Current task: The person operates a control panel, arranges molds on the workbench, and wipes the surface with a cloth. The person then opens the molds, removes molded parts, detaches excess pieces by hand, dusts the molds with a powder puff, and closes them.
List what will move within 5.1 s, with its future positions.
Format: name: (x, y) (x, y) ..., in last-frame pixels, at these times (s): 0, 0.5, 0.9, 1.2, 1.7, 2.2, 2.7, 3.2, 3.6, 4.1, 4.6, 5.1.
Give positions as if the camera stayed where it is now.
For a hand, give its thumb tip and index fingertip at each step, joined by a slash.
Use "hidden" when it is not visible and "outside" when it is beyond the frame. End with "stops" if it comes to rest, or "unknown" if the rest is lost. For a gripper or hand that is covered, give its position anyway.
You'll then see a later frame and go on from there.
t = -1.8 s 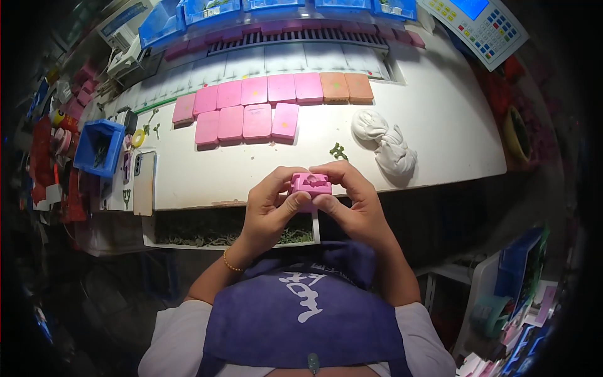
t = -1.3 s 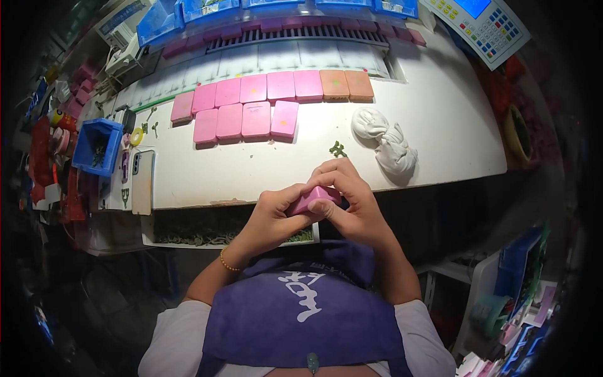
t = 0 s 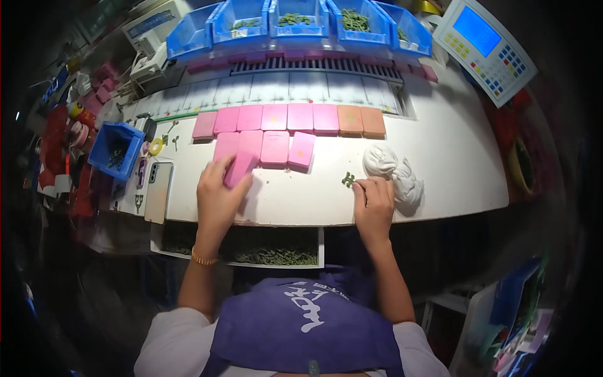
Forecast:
pink rubber mold: (240, 168) (274, 76) (243, 84) (243, 84) (243, 84) (243, 84) (243, 84) (243, 84) (243, 84) (243, 84) (243, 84) hidden
green wax molded part: (348, 179) (359, 176) (349, 186) (350, 196) (352, 206) (351, 211) (397, 166) hidden hidden hidden hidden hidden
pink rubber mold with yellow mark: (301, 150) (301, 150) (301, 150) (301, 150) (301, 150) (301, 150) (301, 150) (301, 150) (300, 156) (306, 216) (318, 214) (311, 201)
left hand: (249, 176)/(235, 156) (282, 80)/(266, 70) (329, 199)/(338, 195) (333, 204)/(338, 202) (329, 215)/(330, 211) (331, 218)/(330, 216) (289, 247)/(296, 240) (290, 247)/(287, 245) (299, 272)/(292, 269) (317, 232)/(309, 197) (320, 229)/(313, 201) (304, 214)/(297, 186)
right hand: (355, 187)/(359, 183) (365, 183)/(366, 185) (344, 196)/(338, 181) (344, 205)/(338, 186) (339, 214)/(342, 208) (340, 220)/(344, 213) (383, 172)/(384, 172) (397, 49)/(409, 40) (293, 173)/(302, 134) (325, 205)/(310, 201) (331, 207)/(316, 194) (336, 200)/(332, 181)

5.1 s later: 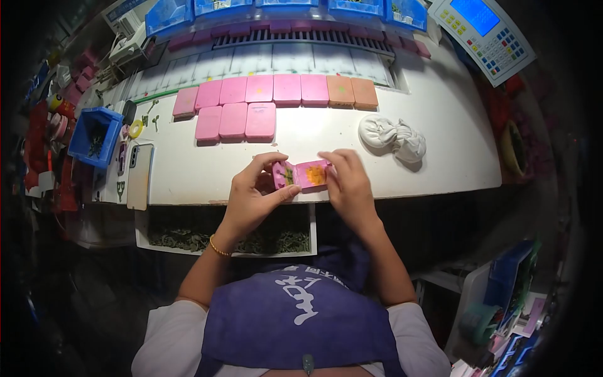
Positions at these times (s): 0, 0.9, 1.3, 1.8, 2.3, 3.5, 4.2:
pink rubber mold with yellow mark: (301, 175) (323, 177) (315, 172) (313, 174) (309, 174) (310, 162) (307, 163)
green wax molded part: (287, 176) (312, 177) (322, 177) (313, 178) (313, 190) (321, 186) (320, 184)
left hand: (295, 190)/(286, 160) (319, 190)/(329, 159) (318, 185)/(321, 156) (307, 180)/(311, 153) (304, 180)/(306, 150) (302, 189)/(306, 176) (304, 191)/(312, 181)
right hand: (328, 174)/(324, 154) (331, 182)/(325, 176) (328, 183)/(324, 171) (325, 168)/(320, 161) (326, 192)/(318, 184) (318, 194)/(320, 184) (321, 191)/(320, 182)

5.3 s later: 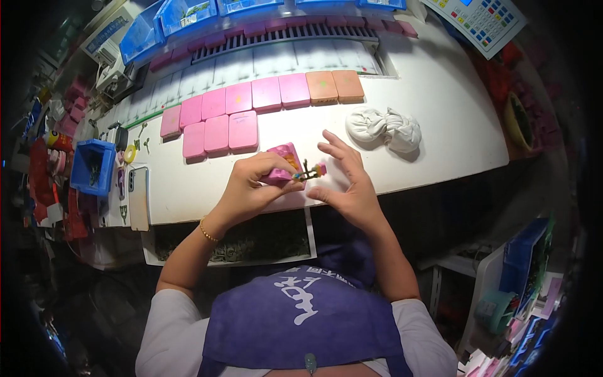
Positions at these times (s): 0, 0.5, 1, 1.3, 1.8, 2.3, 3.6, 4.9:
pink rubber mold with yellow mark: (282, 163) (293, 180) (299, 179) (302, 181) (291, 183) (309, 192) (332, 147) (332, 147)
green wax molded part: (309, 172) (307, 158) (290, 191) hidden hidden hidden hidden (304, 201)
small pink mold insert: hidden (287, 152) (280, 183) hidden hidden hidden (295, 187) (299, 199)
left hand: (295, 187)/(294, 176) (307, 189)/(299, 170) (297, 205)/(294, 185) (296, 199)/(294, 190) (296, 200)/(295, 190) (282, 191)/(287, 182) (289, 195)/(291, 184) (296, 207)/(297, 195)
right hand: (308, 185)/(316, 157) (309, 181)/(310, 169) (324, 201)/(314, 184) (323, 201)/(316, 187) (319, 208)/(288, 180) (325, 195)/(310, 163) (300, 195)/(299, 183) (308, 201)/(304, 193)

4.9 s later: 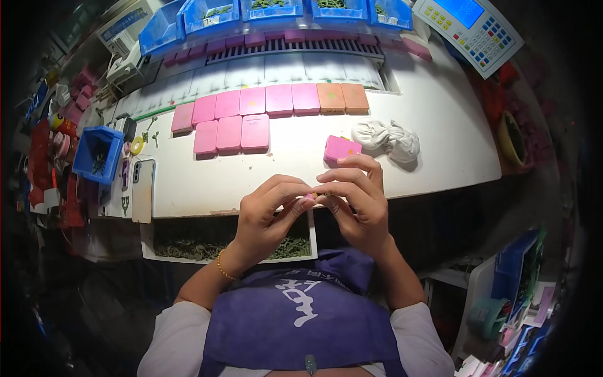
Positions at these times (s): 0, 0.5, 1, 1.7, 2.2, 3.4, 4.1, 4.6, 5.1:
pink rubber mold with yellow mark: (342, 150) (342, 150) (342, 150) (342, 150) (342, 150) (337, 150) (308, 184) (282, 172) (283, 170)
green wax molded part: (318, 196) (315, 195) (328, 182) (327, 183) (327, 188) hidden hidden hidden hidden
small pink mold insert: (310, 197) (308, 196) (284, 167) stops
white cloth powder puff: (386, 140) (386, 140) (386, 140) (386, 140) (386, 140) (386, 140) (386, 140) (386, 140) (373, 136)
left hand: (310, 202)/(312, 190) (305, 199)/(309, 195) (294, 179)/(283, 175) (312, 199)/(311, 192) (306, 200)/(310, 192) (294, 207)/(304, 206) (296, 210)/(297, 160) (231, 149)/(294, 142) (256, 137)/(290, 147)
right hand: (321, 198)/(320, 189) (318, 197)/(321, 190) (332, 187)/(325, 173) (329, 191)/(329, 185) (328, 197)/(330, 190) (334, 164)/(331, 130) (337, 180)/(336, 154) (301, 210)/(308, 188) (395, 150)/(373, 121)

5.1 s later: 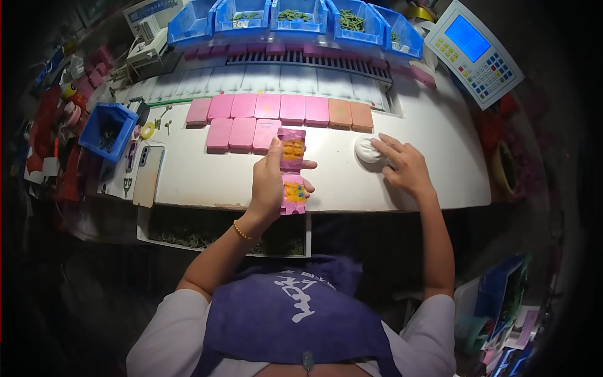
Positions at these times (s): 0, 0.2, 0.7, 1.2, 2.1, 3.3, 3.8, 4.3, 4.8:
pink rubber mold with yellow mark: (292, 172) (295, 170) (297, 182) (256, 186) (291, 190) (299, 205) (308, 200) (312, 202) (331, 180)
small pink mold insert: (290, 171) (290, 171) (290, 171) (290, 171) hidden (301, 186) (304, 187) (307, 191) hidden
white cloth powder puff: (375, 153) (365, 163) (336, 181) (380, 155) (395, 165) (380, 157) stops
left hand: (273, 138)/(300, 152) (279, 138)/(303, 151) (283, 151)/(306, 168) (238, 157)/(259, 171) (284, 194)/(278, 177) (279, 162)/(302, 170) (291, 170)/(312, 174) (299, 177)/(311, 168) (308, 200)/(313, 167)
right hand: (393, 167)/(376, 139) (359, 193)/(359, 164) (348, 205)/(337, 187) (341, 167)/(337, 151) (354, 146)/(355, 144) (317, 196)/(312, 183) (311, 199)/(313, 182) (315, 194)/(328, 175) (323, 195)/(323, 163)

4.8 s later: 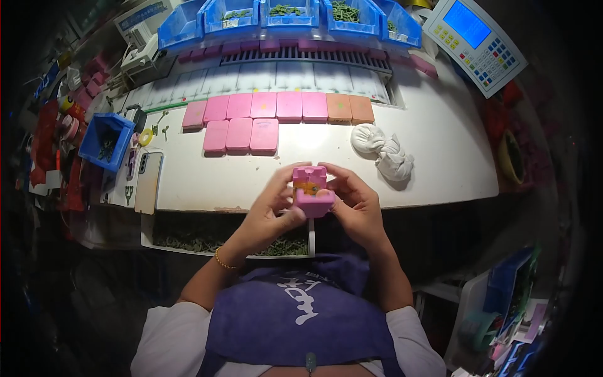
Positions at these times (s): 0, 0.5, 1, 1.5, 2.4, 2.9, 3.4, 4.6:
pink rubber mold with yellow mark: (312, 191) (315, 193) (246, 171) (214, 99) (210, 40) stops
pink rubber mold with writing: (265, 135) (265, 135) (265, 135) (265, 135) (264, 132) (296, 172) (287, 185) (304, 183)
left hand: (303, 203)/(309, 168) (312, 206)/(312, 192) (264, 193)/(260, 170) (245, 134)/(230, 111) (245, 177)/(239, 160) (271, 188)/(275, 169) (301, 206)/(288, 164) (297, 198)/(287, 163)
right hand: (321, 196)/(321, 163) (319, 200)/(318, 188) (310, 190)/(308, 169) (320, 181)/(317, 174) (253, 162)/(258, 133) (316, 156)/(294, 152) (312, 183)/(305, 173) (328, 180)/(326, 166)

